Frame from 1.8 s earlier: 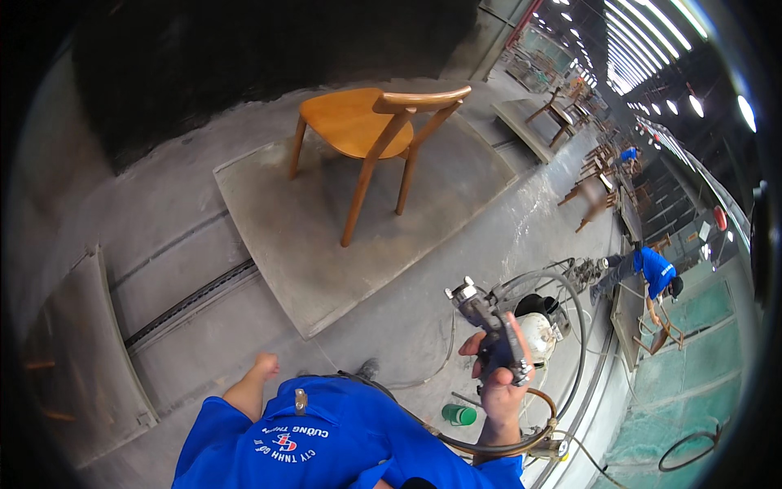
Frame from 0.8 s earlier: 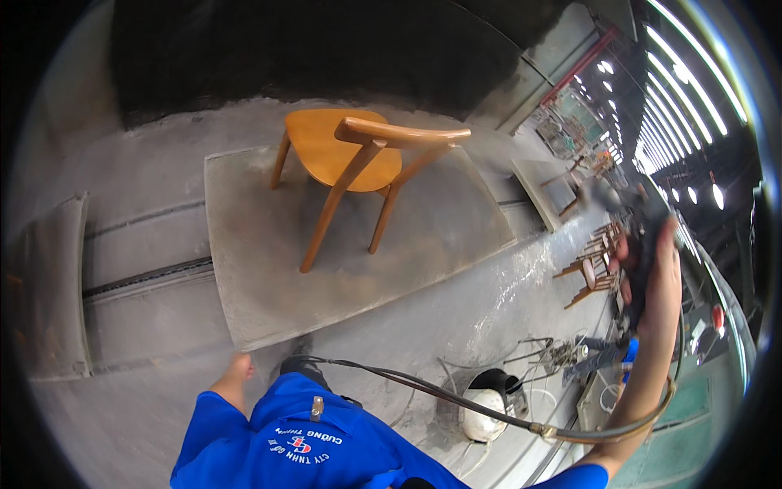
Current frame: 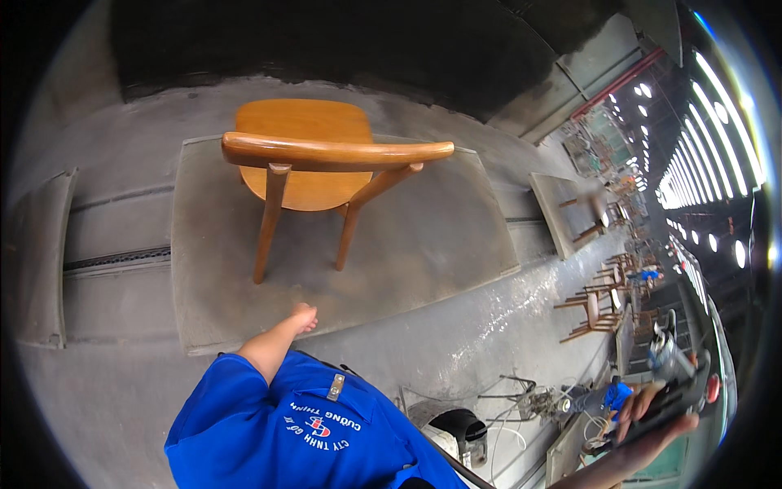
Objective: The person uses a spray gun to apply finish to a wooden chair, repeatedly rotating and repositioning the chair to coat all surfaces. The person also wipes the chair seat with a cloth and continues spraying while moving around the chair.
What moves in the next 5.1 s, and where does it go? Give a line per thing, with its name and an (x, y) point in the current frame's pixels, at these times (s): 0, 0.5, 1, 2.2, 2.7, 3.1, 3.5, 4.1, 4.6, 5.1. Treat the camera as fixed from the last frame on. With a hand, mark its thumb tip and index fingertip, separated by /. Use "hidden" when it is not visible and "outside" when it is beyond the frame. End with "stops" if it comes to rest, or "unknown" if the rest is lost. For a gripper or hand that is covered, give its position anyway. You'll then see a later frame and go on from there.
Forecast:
wooden chair: (310, 174) (310, 174) (310, 174) (328, 175) (337, 169) (321, 142) (310, 125) (310, 122) (310, 126) (308, 130)
metal spray gun: (672, 379) (630, 299) (595, 280) (574, 370) (582, 370) (580, 349) (554, 323) (491, 333) (495, 366) (436, 392)
dark spray gun hose: (462, 468) (551, 378) (555, 359) hidden hidden hidden hidden (520, 410) (456, 469) outside
left hand: (316, 307)/(316, 312) (306, 326)/(305, 329) (291, 358)/(290, 361) (268, 193)/(282, 202) (306, 212)/(315, 222) (302, 195)/(314, 205) (290, 164)/(303, 178) (290, 160)/(302, 172) (297, 163)/(308, 176) (301, 173)/(311, 177)
right hand: (695, 419)/(695, 352) (655, 327)/(637, 284) (617, 288)/(596, 261) (603, 381)/(577, 358) (606, 386)/(579, 361) (595, 383)/(590, 334) (572, 366)/(568, 308) (506, 393)/(517, 321) (493, 435)/(523, 357) (445, 397)/(429, 386)

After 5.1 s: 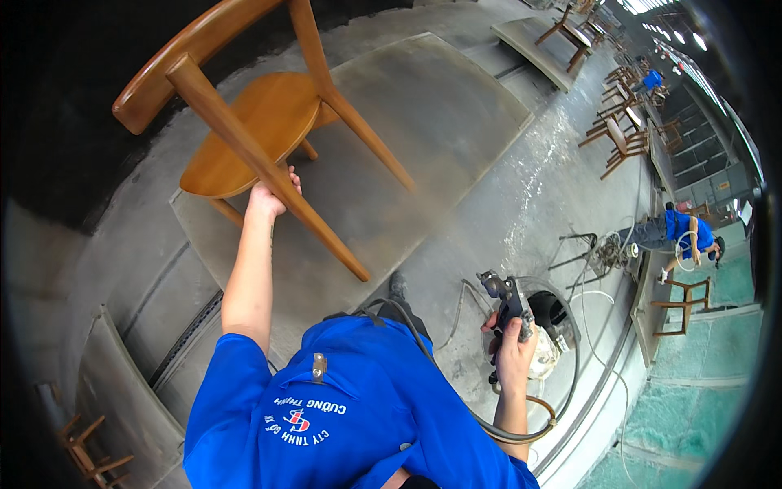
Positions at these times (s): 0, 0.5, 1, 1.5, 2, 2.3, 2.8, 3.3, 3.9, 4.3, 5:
wooden chair: (254, 137) (280, 137) (275, 181) (308, 169) stops
metal spray gun: (511, 312) (529, 333) (567, 311) (612, 309) (608, 301) (557, 280) (557, 285) (556, 321) (506, 306) (519, 270) (580, 286)
dark spray gun hose: (495, 432) (494, 446) (534, 416) (560, 407) (541, 382) (513, 365) (524, 374) (532, 384) (517, 378) (529, 371) (531, 382)
left hand: (277, 170)/(289, 168) (294, 175)/(312, 173) (305, 207)/(314, 200) (431, 320)/(441, 314) (426, 328)/(415, 331) (414, 339)/(401, 352) (421, 354)/(408, 370) (432, 359)/(419, 375) (420, 378)/(410, 396) (417, 382)/(407, 400) (421, 352)/(409, 358)
right hand: (520, 317)/(502, 306) (546, 340)/(521, 328) (579, 314)/(551, 312) (636, 343)/(608, 298) (629, 323)/(593, 289) (566, 281)/(548, 283) (564, 289)/(547, 294) (576, 323)/(545, 330) (508, 296)/(497, 312) (534, 264)/(513, 281) (592, 297)/(573, 285)

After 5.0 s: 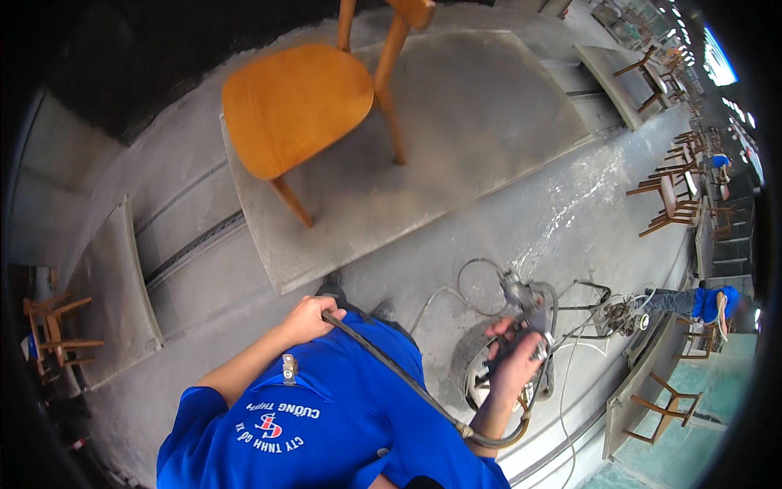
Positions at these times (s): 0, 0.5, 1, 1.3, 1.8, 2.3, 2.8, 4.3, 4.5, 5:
wooden chair: (308, 108) (308, 108) (317, 110) (319, 113) (253, 166) (321, 114) (358, 102) (366, 100) stops
metal spray gun: (528, 312) (475, 314) (367, 205) (410, 237) (592, 245) (540, 198) (490, 197) (501, 199) (547, 196) (660, 129)
dark spray gun hose: (430, 399) (372, 388) (275, 330) (275, 349) (406, 352) (429, 336) (378, 330) (358, 340) (371, 336) (446, 339)
left hand: (343, 317)/(330, 318) (227, 147)/(234, 149) (243, 131)/(264, 124) (240, 133)/(261, 125) (178, 216)/(195, 205) (316, 175)/(330, 189) (358, 195)/(366, 152) (359, 190)/(362, 154) (359, 189)/(362, 153) (363, 188)/(364, 148)
right hand: (536, 330)/(523, 309) (463, 356)/(495, 295) (320, 266)/(400, 199) (346, 303)/(464, 224) (609, 284)/(607, 236) (553, 238)/(544, 192) (506, 291)/(491, 181) (500, 275)/(516, 194) (545, 246)/(549, 191) (707, 183)/(647, 122)

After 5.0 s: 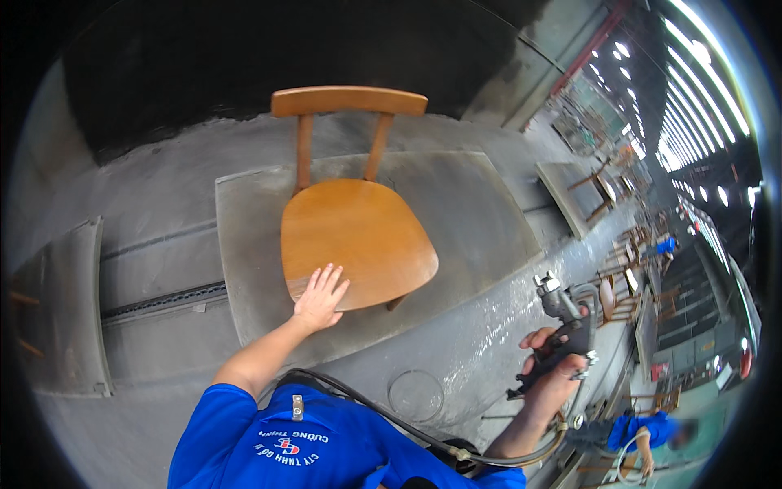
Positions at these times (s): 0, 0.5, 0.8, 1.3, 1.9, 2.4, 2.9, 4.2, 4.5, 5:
wooden chair: (354, 232) (351, 229) (352, 229) (356, 234) (370, 190) (378, 177) (360, 168) (312, 139) stops
metal spray gun: (566, 328) (514, 28) (585, 110) (543, 319) (511, 386) (506, 418) (550, 304) (522, 267) (498, 235) (475, 237)
dark spray gun hose: (428, 439) (418, 397) (477, 362) (445, 422) (426, 435) (424, 451) (515, 350) (506, 299) (504, 265) (489, 271)
left hand: (340, 313)/(347, 281) (341, 316)/(350, 284) (341, 317)/(352, 284) (337, 307)/(357, 287) (339, 222)/(352, 184) (340, 165)/(328, 142) (316, 146)/(295, 134) (280, 100)/(263, 90) (294, 102)/(274, 91) (301, 106)/(281, 93)
right hand: (581, 364)/(563, 314) outside/(507, 43) (601, 74)/(576, 106) (569, 332)/(543, 319) (530, 404)/(495, 389) (531, 417)/(501, 416) (571, 295)/(546, 295) (547, 271)/(519, 259) (519, 239)/(486, 231) (481, 237)/(469, 236)

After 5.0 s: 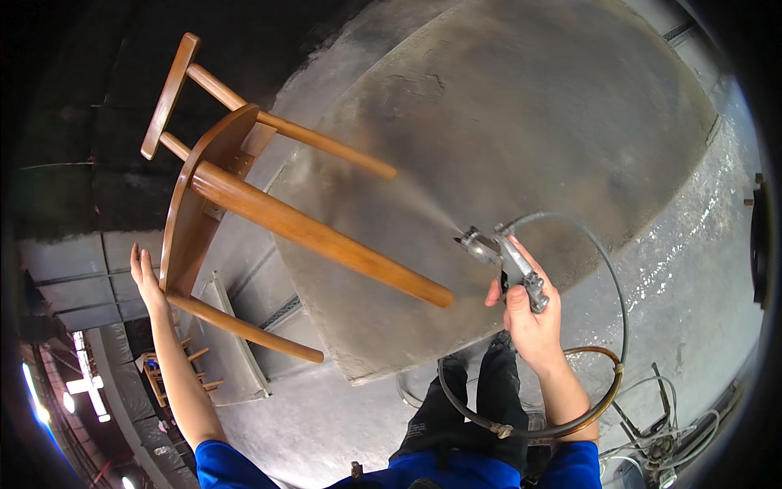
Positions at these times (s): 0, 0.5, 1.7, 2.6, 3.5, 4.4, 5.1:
wooden chair: (214, 193) (214, 180) (225, 149) (223, 175) (322, 316) (320, 303) (320, 303)
metal spray gun: (511, 267) (545, 332) (398, 391) (375, 390) (480, 469) outside outside
dark spray gun hose: (477, 418) (452, 450) (355, 450) (346, 466) outside outside outside
left hand: (142, 252)/(136, 244) (139, 241)/(138, 230) (135, 205)/(138, 190) (137, 229)/(135, 211) (346, 410)/(302, 392) (309, 395)/(312, 388) (303, 385)/(306, 381)
right hand: (508, 288)/(508, 244) (554, 370)/(553, 308) (385, 397)/(406, 381) (364, 401)/(382, 375) (484, 471)/(475, 466) outside outside

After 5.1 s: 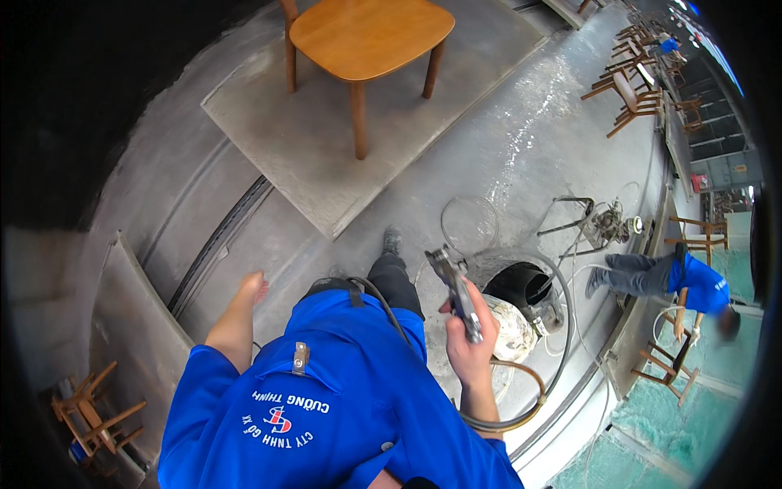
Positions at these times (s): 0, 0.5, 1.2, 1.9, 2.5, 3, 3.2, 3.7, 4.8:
metal spray gun: (456, 291) (459, 302) (558, 206) (606, 124) (462, 81) (300, 97) (238, 83) (218, 81) (230, 142)
dark spray gun hose: (470, 419) (438, 435) (442, 318) (482, 253) (474, 288) (409, 239) (264, 202) (224, 236) (312, 232)
left hand: (262, 270)/(262, 274) (275, 276)/(276, 281) (266, 249)/(269, 255) (282, 231)/(284, 238) (277, 212)/(281, 217) (272, 224)/(277, 229) (263, 230)/(268, 237) (253, 225)/(260, 231) (245, 253)/(253, 257)
right hand: (441, 312)/(460, 282) (445, 328)/(462, 287) (560, 211)/(548, 206) (630, 123)/(592, 131) (445, 110)/(463, 65) (308, 129)/(290, 65) (259, 120)/(212, 54) (225, 109)/(209, 59) (229, 156)/(228, 126)

